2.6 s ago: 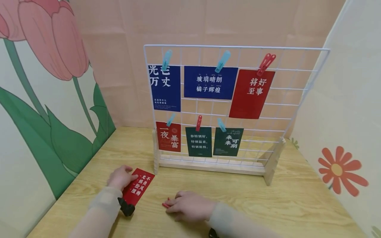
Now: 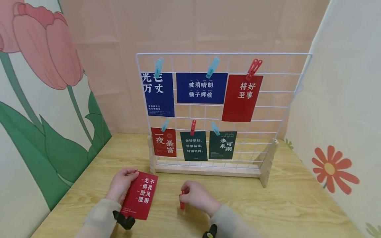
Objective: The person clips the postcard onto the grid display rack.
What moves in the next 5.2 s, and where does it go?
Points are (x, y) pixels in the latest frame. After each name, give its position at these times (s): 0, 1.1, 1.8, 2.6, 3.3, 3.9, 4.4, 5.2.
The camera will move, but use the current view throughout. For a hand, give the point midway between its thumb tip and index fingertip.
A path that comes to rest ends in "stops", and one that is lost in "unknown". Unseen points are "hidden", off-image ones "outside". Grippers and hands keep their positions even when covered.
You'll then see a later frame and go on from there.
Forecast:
red postcard with two columns of white text: (140, 195) (162, 188) (182, 183) (215, 180) (238, 172) (245, 165) (249, 160) (254, 150)
small red clothespin: (182, 200) (200, 187) (225, 179) (247, 171) (262, 162) (270, 152) (271, 143) (274, 130)
left hand: (143, 171) (157, 171) (176, 167) (212, 162) (235, 154) (243, 149) (248, 144) (254, 137)
right hand: (187, 195) (207, 184) (233, 176) (255, 169) (270, 160) (279, 150) (282, 141) (285, 128)

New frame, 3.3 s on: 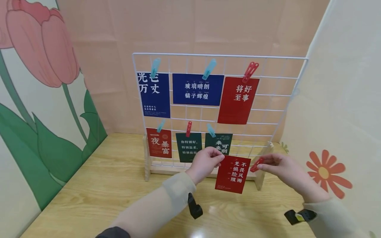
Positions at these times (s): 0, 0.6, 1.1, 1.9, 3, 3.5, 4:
red postcard with two columns of white text: (233, 175) (239, 168) (244, 162) (249, 152) (249, 152) stops
small red clothespin: (257, 165) (265, 154) (266, 146) (269, 132) (264, 132) stops
left hand: (230, 156) (238, 151) (243, 147) (250, 140) stops
right hand: (265, 163) (274, 153) (277, 144) (280, 131) (275, 129) (272, 129) (270, 129)

